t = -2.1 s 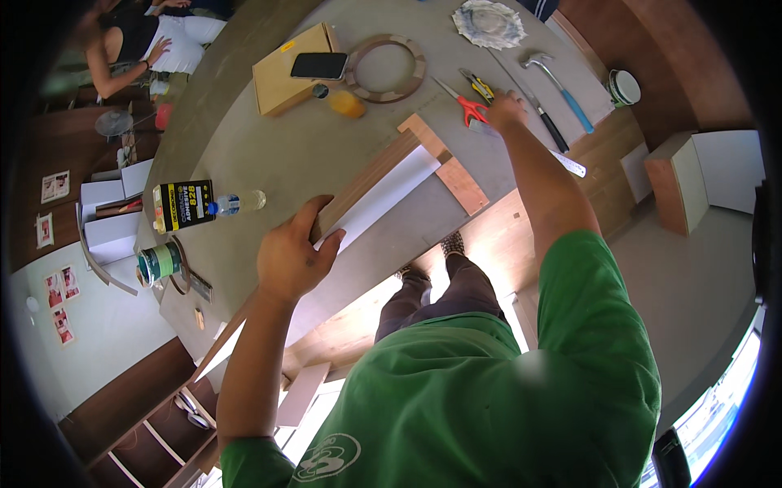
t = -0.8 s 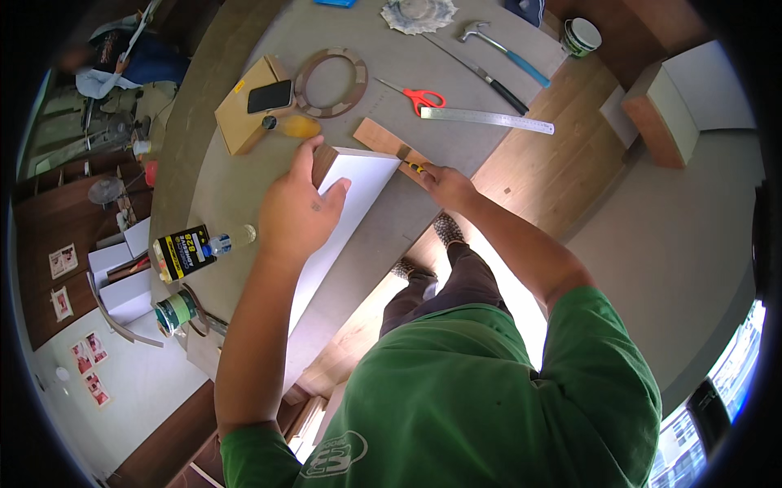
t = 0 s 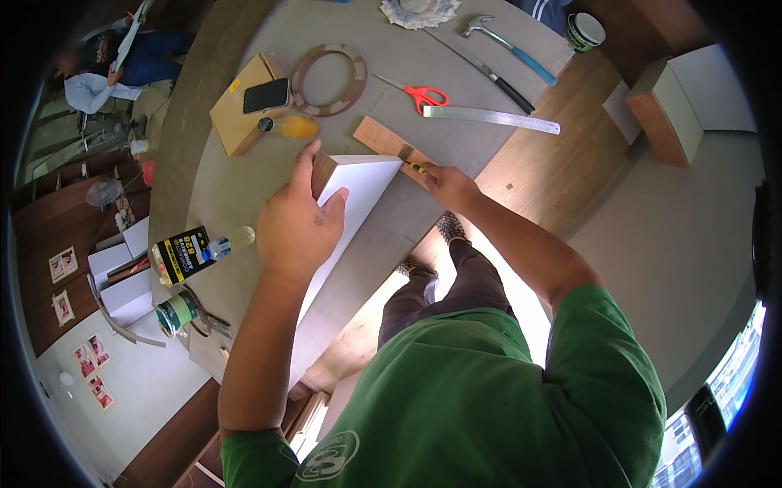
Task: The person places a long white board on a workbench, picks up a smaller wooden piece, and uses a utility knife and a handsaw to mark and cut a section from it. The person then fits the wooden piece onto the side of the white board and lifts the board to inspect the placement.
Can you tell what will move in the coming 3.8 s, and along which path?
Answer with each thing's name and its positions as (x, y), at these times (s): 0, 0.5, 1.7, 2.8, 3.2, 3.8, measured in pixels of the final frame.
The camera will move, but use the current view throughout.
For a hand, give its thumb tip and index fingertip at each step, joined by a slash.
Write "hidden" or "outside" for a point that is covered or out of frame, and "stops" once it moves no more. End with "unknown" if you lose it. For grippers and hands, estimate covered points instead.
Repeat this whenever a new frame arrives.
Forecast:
long white board with wood-grain edges: (325, 264) (327, 264) (328, 272) (328, 269) (330, 274) (359, 211)
right hand: (425, 176)/(423, 168) (437, 179)/(433, 168) (423, 172)/(418, 162) (435, 188)/(430, 175) (431, 179)/(425, 168) (440, 183)/(435, 172)

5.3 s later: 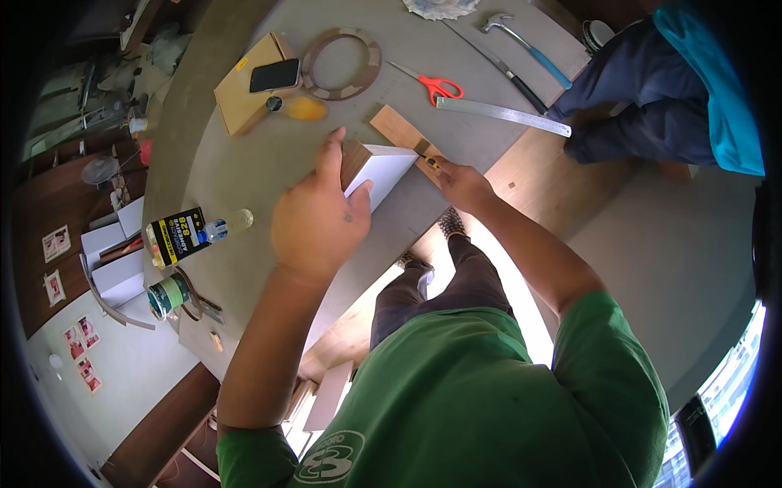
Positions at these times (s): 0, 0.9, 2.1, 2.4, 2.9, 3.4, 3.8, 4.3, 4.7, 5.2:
long white board with wood-grain edges: (378, 183) (377, 177) (381, 184) (349, 232) (327, 256) (321, 277) (318, 286) (324, 287) (335, 294) (339, 289)
yellow utility knife: (434, 165) (444, 173) (452, 171) (461, 142) (472, 149) stops
small piece of brown edge banding: (422, 146) (421, 143) (432, 146) (427, 151) (412, 167) (408, 168) (407, 181) (405, 177) (426, 188) (483, 160)
left hand: (364, 189)/(337, 136) (364, 190)/(337, 136) (363, 192)/(336, 141) (352, 194)/(332, 141) (308, 264)/(270, 201) (297, 298)/(255, 233) (294, 321)/(246, 258) (305, 313)/(255, 251) (317, 321)/(267, 257) (317, 309)/(273, 248)
right hand: (440, 172)/(436, 160) (449, 184)/(445, 171) (458, 176)/(460, 184) (459, 152)/(466, 147) (423, 148)/(424, 144) (413, 160)/(415, 172) (402, 183)/(406, 199) (406, 171)/(414, 183) (428, 179)/(428, 189) (475, 163)/(466, 168)

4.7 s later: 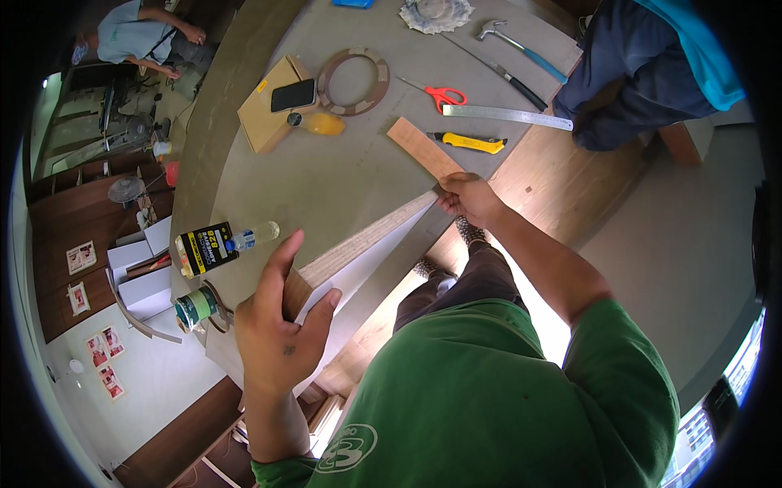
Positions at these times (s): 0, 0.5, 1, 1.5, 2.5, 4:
long white board with wood-grain edges: (348, 268) (352, 266) (359, 249) (374, 219) (297, 308) (305, 302)
small piece of brown edge banding: (439, 189) (491, 160) hidden hidden hidden hidden
left hand: (333, 295)/(289, 235) (332, 284)/(295, 228) (342, 249)/(315, 199) (368, 228)/(343, 178) (375, 210)/(348, 167) outside
right hand: (440, 181)/(440, 191) (483, 163)/(475, 168) (524, 215)/(523, 213) (498, 218)/(503, 215) (395, 170)/(392, 159) (389, 163)/(382, 152)

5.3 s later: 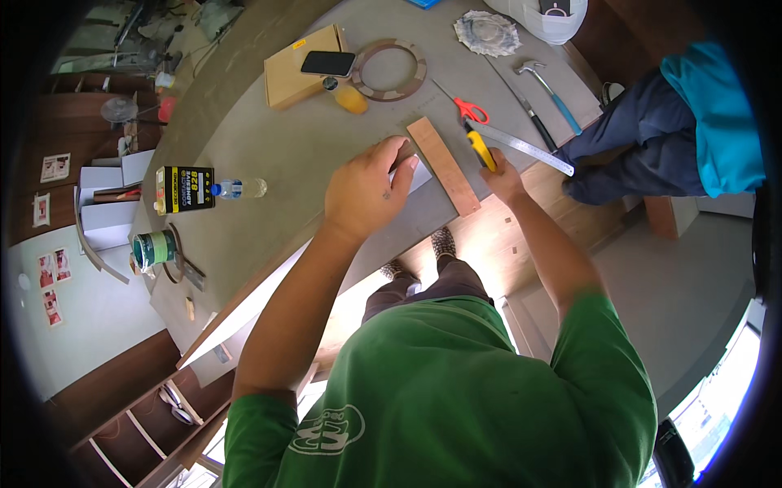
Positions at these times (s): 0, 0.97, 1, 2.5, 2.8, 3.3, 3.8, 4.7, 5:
long white board with wood-grain edges: (297, 253) (294, 249) (294, 251) (294, 253) (292, 256) (293, 255) (296, 263) (310, 246) (311, 242)
yellow utility knife: (481, 149) (440, 187) (439, 187) (444, 195) (444, 197) (448, 199) (441, 190) (449, 179) (444, 177)
left hand: (411, 162)/(404, 143) (438, 172)/(390, 166) (438, 172)/(390, 165) (439, 175)/(389, 167) (439, 176)/(389, 170) (440, 174)/(392, 171) (434, 175)/(393, 174) (442, 186)/(388, 186) (441, 185)/(387, 185)
right hand: (484, 169)/(485, 156) (438, 167)/(418, 150) (438, 168)/(419, 150) (438, 169)/(420, 153) (437, 169)/(421, 153) (439, 171)/(423, 154) (439, 170)/(421, 159) (437, 185)/(432, 171) (431, 184)/(427, 172)

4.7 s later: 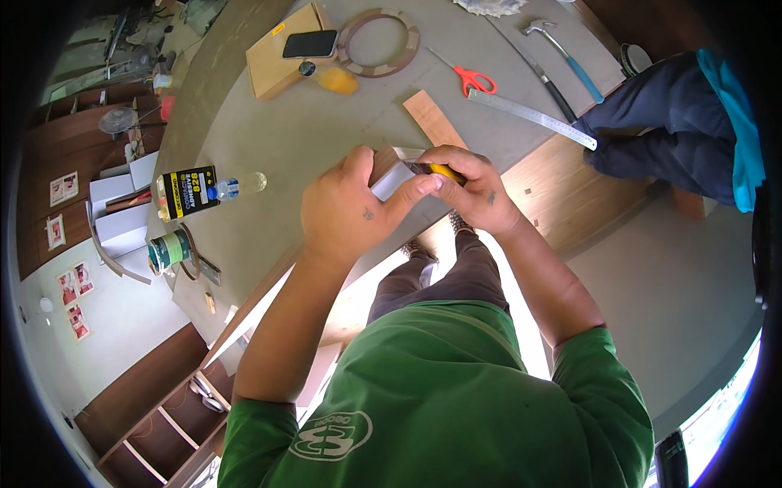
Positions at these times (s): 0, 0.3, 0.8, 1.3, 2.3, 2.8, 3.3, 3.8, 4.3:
long white board with wood-grain edges: (286, 268) (285, 265) (284, 262) (290, 258) (294, 254) (292, 255) (280, 248) (282, 252) (290, 251)
yellow utility knife: (442, 172) (436, 170) (432, 168) (419, 162) (416, 156) (417, 152) (434, 169) (421, 152) (417, 150)
left hand: (432, 183)/(369, 188) (431, 181)/(366, 188) (429, 179)/(368, 185) (430, 176)/(372, 183) (421, 164)/(368, 182) (420, 160)/(366, 183) (420, 162)/(360, 173) (419, 163)/(366, 175) (417, 164)/(368, 176)
right hand: (428, 181)/(422, 163) (420, 181)/(416, 165) (419, 178)/(413, 166) (419, 175)/(415, 168) (419, 167)/(415, 164) (417, 164)/(412, 160) (431, 173)/(423, 167) stops

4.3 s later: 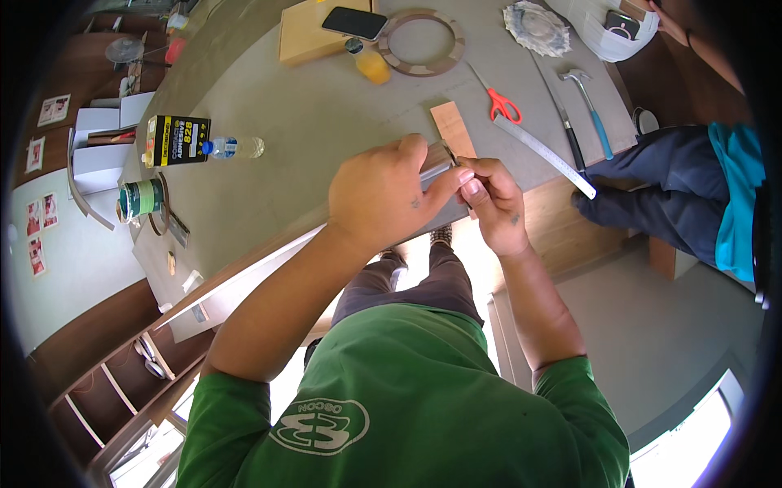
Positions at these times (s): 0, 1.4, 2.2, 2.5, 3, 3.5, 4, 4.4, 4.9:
long white board with wood-grain edges: (305, 232) (281, 257) (296, 248) stops
yellow utility knife: (456, 162) (493, 182) (467, 187) stops
left hand: (460, 177)/(408, 175) (439, 174)/(435, 151) (453, 187)/(423, 164) (456, 186)/(427, 163) (447, 178)/(426, 155) (454, 183)/(426, 158) stops
right hand: (463, 182)/(458, 167) (472, 186)/(468, 183) (453, 193)/(454, 181) (450, 191)/(451, 177) (448, 190)/(450, 173) (449, 189)/(449, 175) (450, 188)/(450, 175) (454, 186)/(455, 186) (454, 184)/(458, 189)

